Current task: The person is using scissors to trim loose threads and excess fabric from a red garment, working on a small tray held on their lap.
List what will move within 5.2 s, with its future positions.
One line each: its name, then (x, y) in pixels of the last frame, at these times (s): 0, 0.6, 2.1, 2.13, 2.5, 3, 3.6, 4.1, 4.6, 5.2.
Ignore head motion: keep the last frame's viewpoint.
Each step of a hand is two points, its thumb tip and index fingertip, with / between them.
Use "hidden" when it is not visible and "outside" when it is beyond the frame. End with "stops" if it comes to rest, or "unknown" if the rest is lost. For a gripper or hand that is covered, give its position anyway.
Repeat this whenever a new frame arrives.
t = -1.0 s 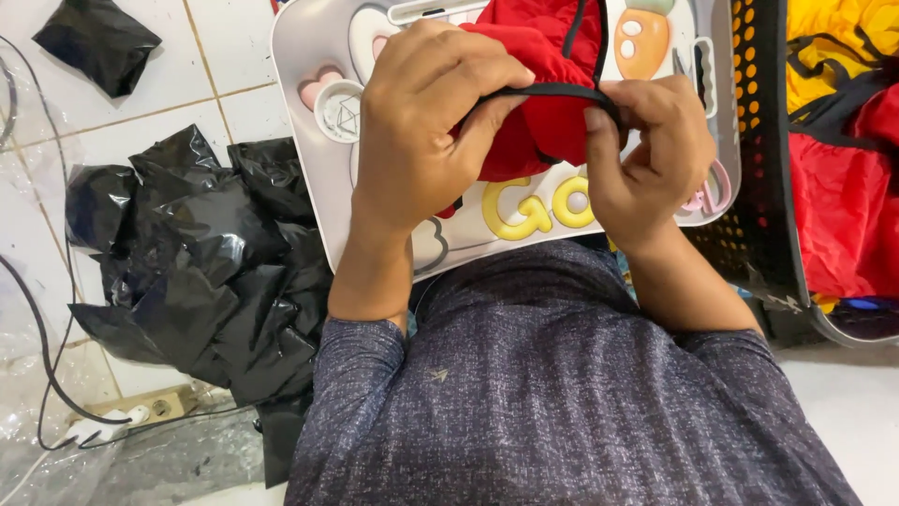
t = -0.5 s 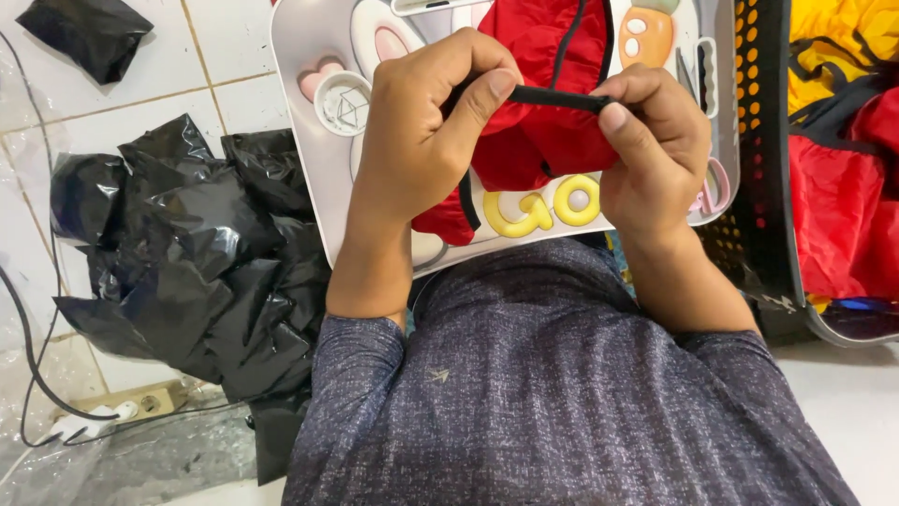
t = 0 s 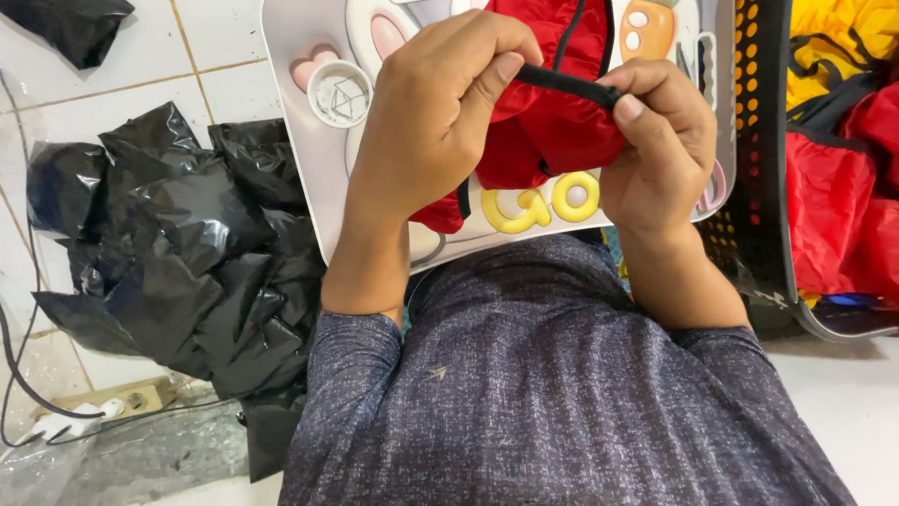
red garment with black trim: (531, 115) (535, 111) (554, 107) (555, 107) (569, 118) (546, 132) (538, 131) (531, 134) stops
pink-handled scissors: (700, 134) (700, 134) (700, 134) (700, 134) (700, 134) (700, 126) (733, 112) (627, 134) (622, 124) (637, 121)
left hand: (519, 61)/(532, 64) (575, 116)/(576, 97) (595, 124)/(608, 104) (597, 124)/(610, 105) (597, 96)/(601, 86) (568, 77)/(566, 68) (560, 68)/(559, 57) (557, 71)/(558, 58) (554, 77)/(557, 63) (558, 84)/(563, 68)
right hand: (631, 109)/(612, 88) (611, 112)/(623, 89) (609, 110)/(619, 106) (609, 111)/(620, 109) (713, 106)/(719, 95) (690, 187)/(715, 182) (697, 197)/(709, 155) (594, 230)/(638, 170) (602, 204)/(640, 163) (601, 197)/(640, 170)

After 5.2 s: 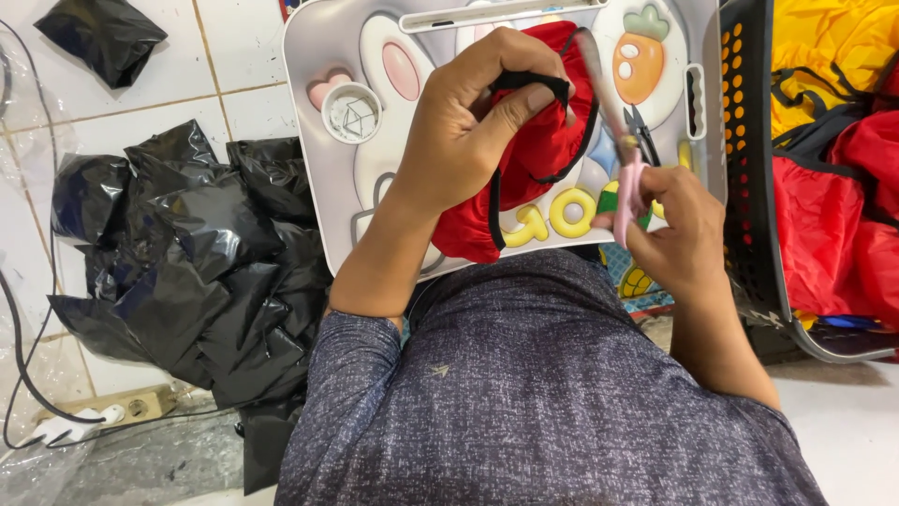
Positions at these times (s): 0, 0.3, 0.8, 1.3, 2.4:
pink-handled scissors: (628, 143) (629, 150) (625, 147) (618, 156) (650, 150)
right hand: (594, 214)/(630, 189) (589, 228)/(634, 194) (597, 212)/(636, 190) (582, 225)/(628, 191) (593, 217)/(649, 186)

